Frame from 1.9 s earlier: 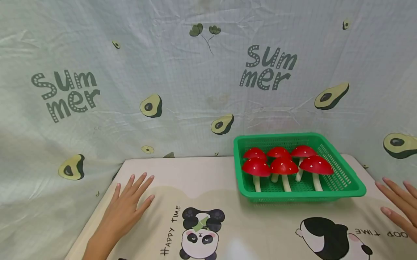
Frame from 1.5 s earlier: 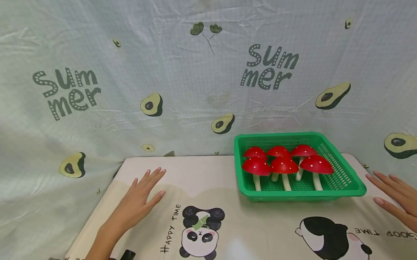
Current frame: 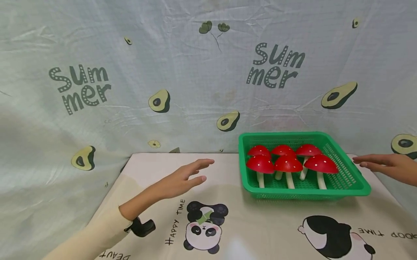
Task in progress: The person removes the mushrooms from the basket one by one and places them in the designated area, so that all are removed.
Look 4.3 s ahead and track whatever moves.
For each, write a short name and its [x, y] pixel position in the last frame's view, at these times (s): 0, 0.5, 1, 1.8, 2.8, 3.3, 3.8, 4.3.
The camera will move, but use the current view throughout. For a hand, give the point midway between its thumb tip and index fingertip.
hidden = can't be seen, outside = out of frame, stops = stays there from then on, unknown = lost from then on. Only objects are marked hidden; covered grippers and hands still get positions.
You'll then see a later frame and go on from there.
left hand: [207, 169] [221, 166] [233, 157] [249, 152] [261, 151] [263, 159] [263, 161] [263, 164]
right hand: [354, 162] [348, 161] stops

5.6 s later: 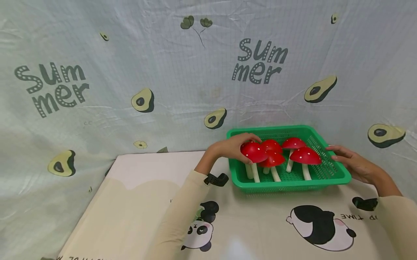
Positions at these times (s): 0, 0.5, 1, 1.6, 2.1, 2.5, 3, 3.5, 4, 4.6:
red-capped toy mushroom: [253, 156] [249, 149] [241, 151] [227, 148] [214, 151] [200, 162] [192, 167] [186, 168] [179, 171] [170, 168]
left hand: [254, 153] [250, 143] [244, 145] [228, 141] [214, 147] [201, 157] [192, 162] [185, 165] [178, 166] [169, 165]

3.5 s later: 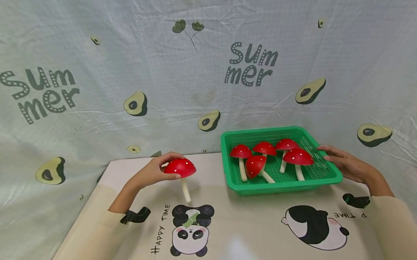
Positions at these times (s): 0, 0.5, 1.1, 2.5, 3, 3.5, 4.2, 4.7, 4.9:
red-capped toy mushroom: [180, 172] [173, 174] [164, 173] [158, 169] [158, 163] [159, 160] [161, 158] stops
left hand: [179, 169] [172, 170] [163, 169] [156, 164] [156, 159] [156, 156] [158, 155] stops

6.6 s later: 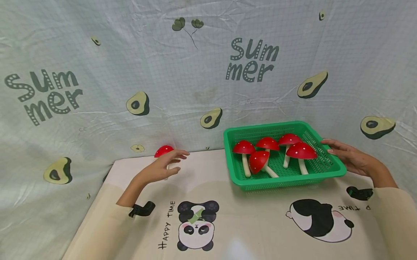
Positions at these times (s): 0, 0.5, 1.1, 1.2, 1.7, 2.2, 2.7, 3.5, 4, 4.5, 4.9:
left hand: [182, 162] [192, 162] [202, 161] [204, 161] [218, 155] [229, 152] [241, 150] [254, 151] [254, 150] [256, 154] [260, 156]

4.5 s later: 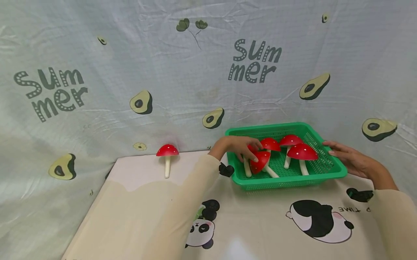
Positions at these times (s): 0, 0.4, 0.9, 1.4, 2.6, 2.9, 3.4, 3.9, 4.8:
red-capped toy mushroom: [262, 163] [263, 163] [265, 163] [263, 163] [266, 150] [265, 145] [256, 143] [248, 143] [241, 145]
left hand: [257, 155] [261, 157] [265, 158] [265, 159] [269, 144] [266, 139] [261, 138] [255, 138] [240, 136]

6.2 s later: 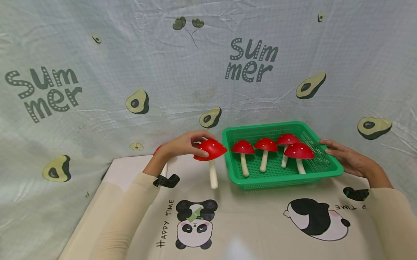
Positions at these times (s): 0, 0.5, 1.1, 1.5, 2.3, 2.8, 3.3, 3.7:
red-capped toy mushroom: [210, 155] [205, 157] [199, 160] [198, 163] [195, 162] [192, 157] [190, 154] [188, 153]
left hand: [209, 148] [204, 151] [199, 155] [199, 157] [196, 156] [193, 152] [191, 149] [189, 147]

